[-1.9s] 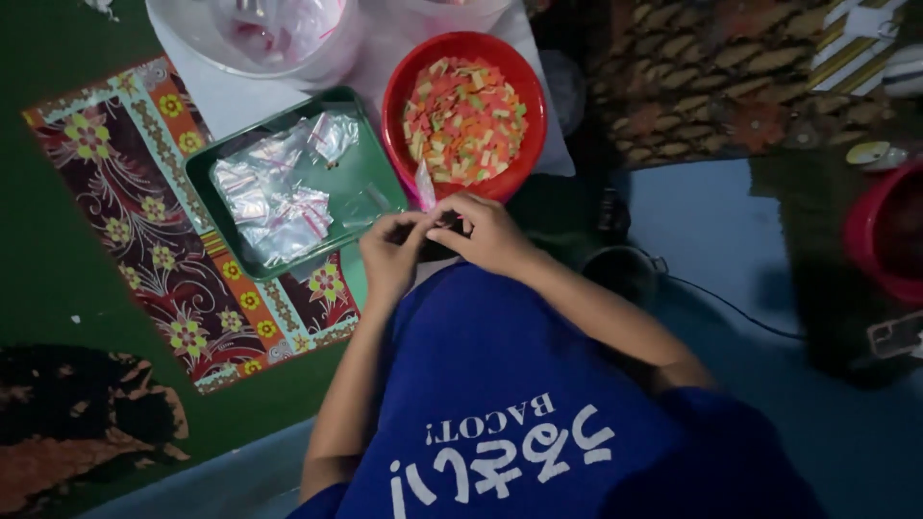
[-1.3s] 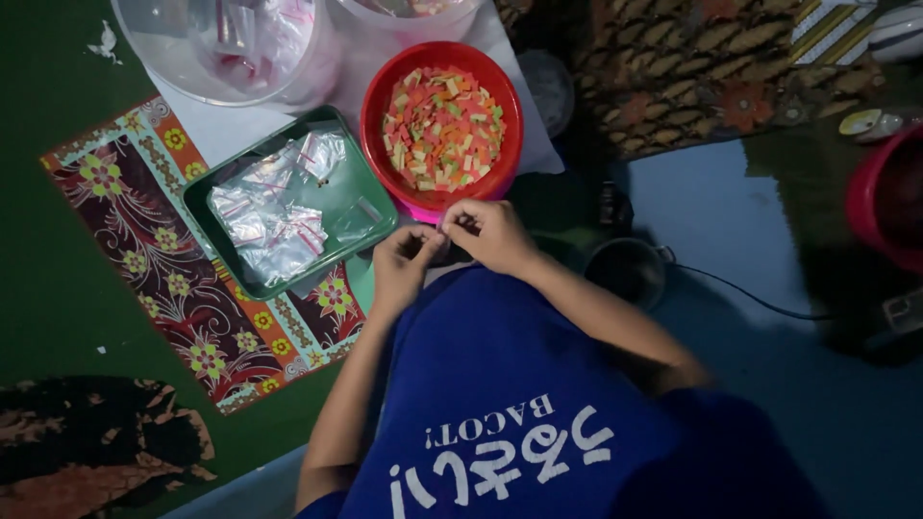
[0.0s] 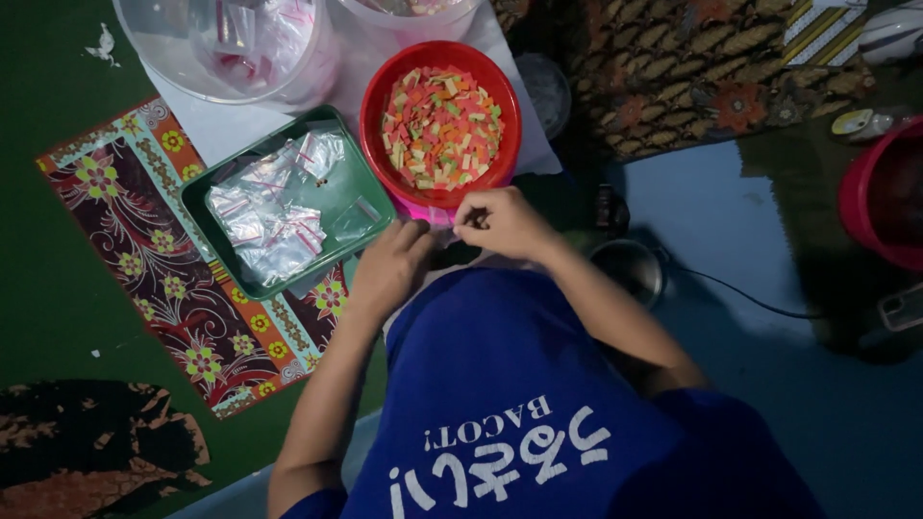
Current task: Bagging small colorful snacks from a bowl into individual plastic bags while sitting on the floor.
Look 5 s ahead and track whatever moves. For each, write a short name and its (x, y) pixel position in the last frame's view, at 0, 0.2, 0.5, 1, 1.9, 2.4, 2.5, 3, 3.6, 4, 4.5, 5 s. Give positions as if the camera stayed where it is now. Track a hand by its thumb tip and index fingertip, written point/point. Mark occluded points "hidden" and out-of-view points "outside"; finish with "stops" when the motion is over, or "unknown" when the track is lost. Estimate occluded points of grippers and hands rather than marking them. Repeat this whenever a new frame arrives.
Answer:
small clear zip bag: (444, 231) (440, 233) (442, 232) (449, 231) (466, 228) (492, 231) (492, 228) (485, 230) (484, 229) (483, 229) (481, 228) (494, 167)
handful of colorful snacks: hidden hidden hidden hidden hidden hidden hidden hidden hidden hidden (395, 160) (408, 145)
left hand: (436, 249)/(434, 239) (432, 236)/(434, 230) (438, 242)/(438, 235) (436, 243)/(441, 239) (437, 214)/(428, 183) (407, 149)/(409, 147) (405, 151)/(409, 152) (394, 160)/(408, 149) (396, 161)/(402, 163) (403, 162)/(412, 157) (412, 162)/(406, 155) (428, 150)/(422, 142)
right hand: (458, 231)/(457, 222) (442, 255)/(433, 193) (438, 260)/(427, 211) (443, 257)/(434, 215) (458, 248)/(456, 211) (483, 247)/(486, 213) (484, 246)/(487, 211) (479, 247)/(479, 213) (478, 246)/(476, 213) (475, 247)/(474, 213) (472, 247)/(473, 213) (486, 183)/(496, 144)

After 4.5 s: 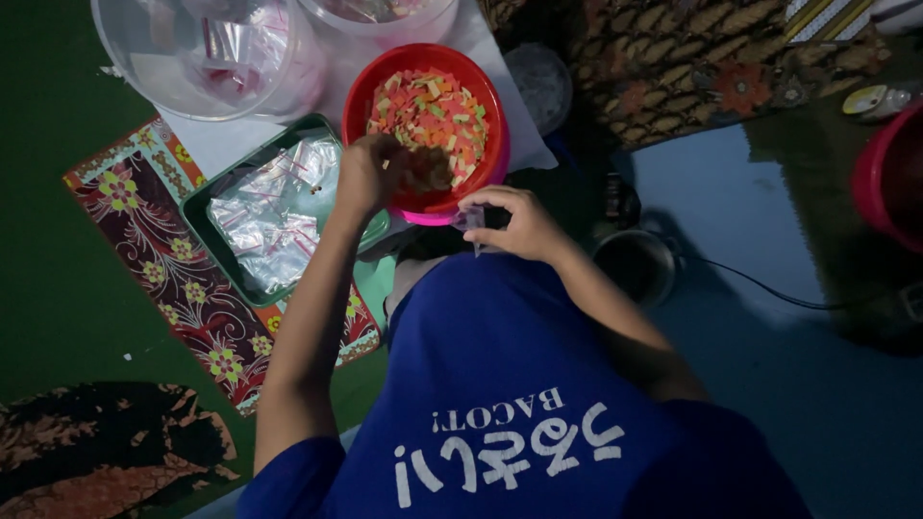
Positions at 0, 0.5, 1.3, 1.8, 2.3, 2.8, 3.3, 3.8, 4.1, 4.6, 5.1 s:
small clear zip bag: (470, 221) (478, 158) (462, 142) (453, 154) (451, 161) (449, 155) (447, 155) (446, 157) (450, 152) (445, 154) (453, 157)
handful of colorful snacks: (389, 159) (394, 142) (418, 150) (434, 156) (436, 158) (435, 153) (435, 152) (434, 153) (437, 149) (436, 154) (445, 158)
left hand: (405, 159)/(400, 153) (414, 145)/(409, 139) (396, 144)/(400, 119) (426, 169)/(435, 159) (431, 167)/(433, 152) (427, 159)/(428, 143) (424, 161)/(430, 149) (419, 162)/(419, 141) (418, 162)/(421, 145) (420, 164)/(422, 151) (424, 170)/(428, 159)
right hand: (462, 240)/(462, 206) (472, 176)/(478, 135) (452, 157)/(456, 121) (454, 157)/(445, 134) (432, 173)/(437, 141) (438, 165)/(443, 136) (448, 166)/(442, 136) (456, 166)/(446, 137) (453, 164)/(447, 132) (455, 162)/(443, 131) (449, 165)/(440, 137)

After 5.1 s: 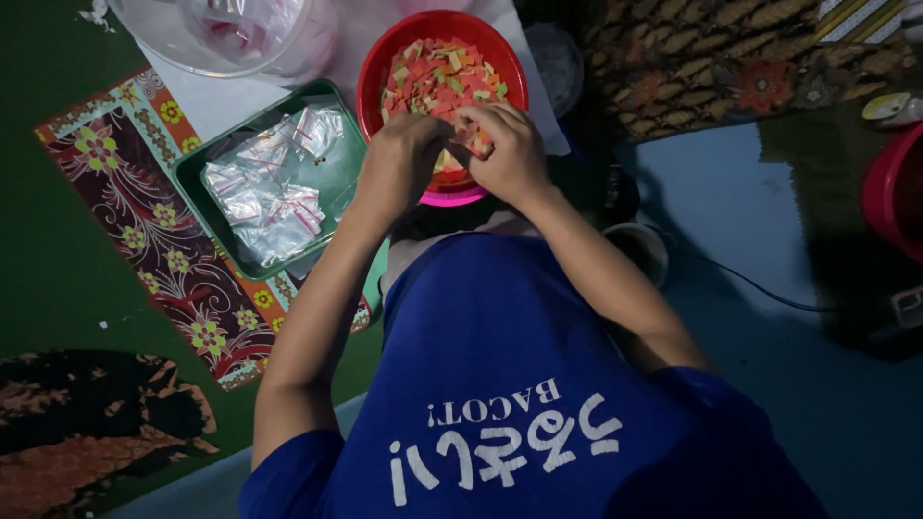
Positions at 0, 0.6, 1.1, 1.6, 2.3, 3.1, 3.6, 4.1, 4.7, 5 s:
small clear zip bag: (470, 136) (467, 144) (475, 146) (481, 158) (435, 178) (516, 125) hidden hidden hidden hidden
small clear zip bag: hidden hidden (354, 181) (354, 181) (354, 181) (354, 181) (354, 181) (354, 181) (391, 185) (472, 189)
handful of colorful snacks: (464, 136) (463, 141) (476, 148) (481, 160) (494, 149) (510, 136) hidden hidden hidden hidden
left hand: (441, 147)/(447, 136) (448, 145)/(463, 121) (459, 155)/(470, 116) (455, 167)/(478, 137) (439, 182)/(439, 157) (444, 199)/(435, 175) (446, 234)/(437, 217) (368, 205)/(359, 183) (372, 184)/(366, 180) (441, 194)/(432, 194)
right hand: (465, 144)/(460, 113) (455, 146)/(463, 127) (482, 145)/(471, 127) (483, 170)/(466, 145) (446, 182)/(449, 171) (541, 102)/(544, 98) outside (488, 237)/(485, 232) (485, 230)/(479, 223) (475, 225)/(477, 155)

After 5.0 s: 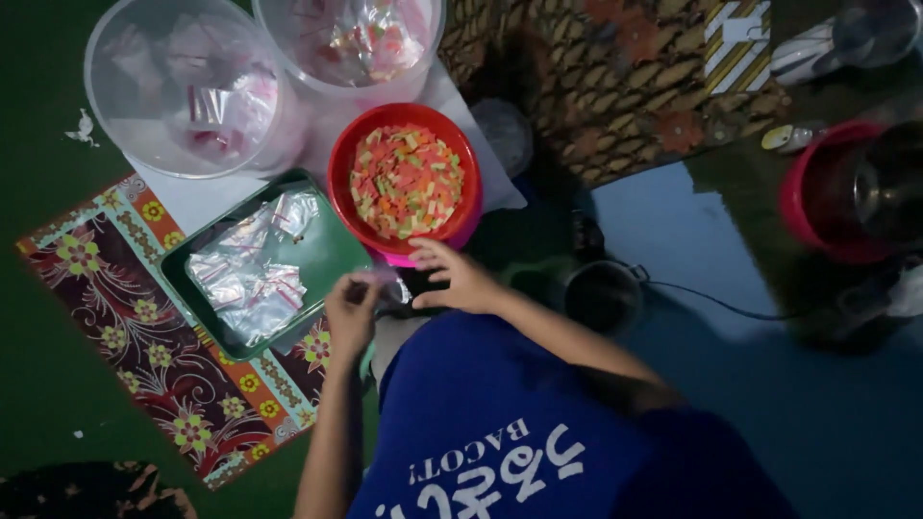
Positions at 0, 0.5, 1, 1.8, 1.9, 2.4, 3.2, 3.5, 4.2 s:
small clear zip bag: (384, 285) (441, 273) (419, 260) (404, 263) (397, 266) (388, 255) (399, 257) stops
left hand: (382, 280)/(373, 281) (411, 286)/(409, 289) (402, 270)/(402, 273) (399, 273)/(397, 268) (400, 273)/(399, 270) (416, 284)/(406, 281) stops
right hand: (411, 306)/(409, 243) (435, 274)/(432, 265) (439, 256)/(435, 247) (431, 248)/(426, 236) (423, 261)/(423, 252) (411, 282)/(411, 268) stops

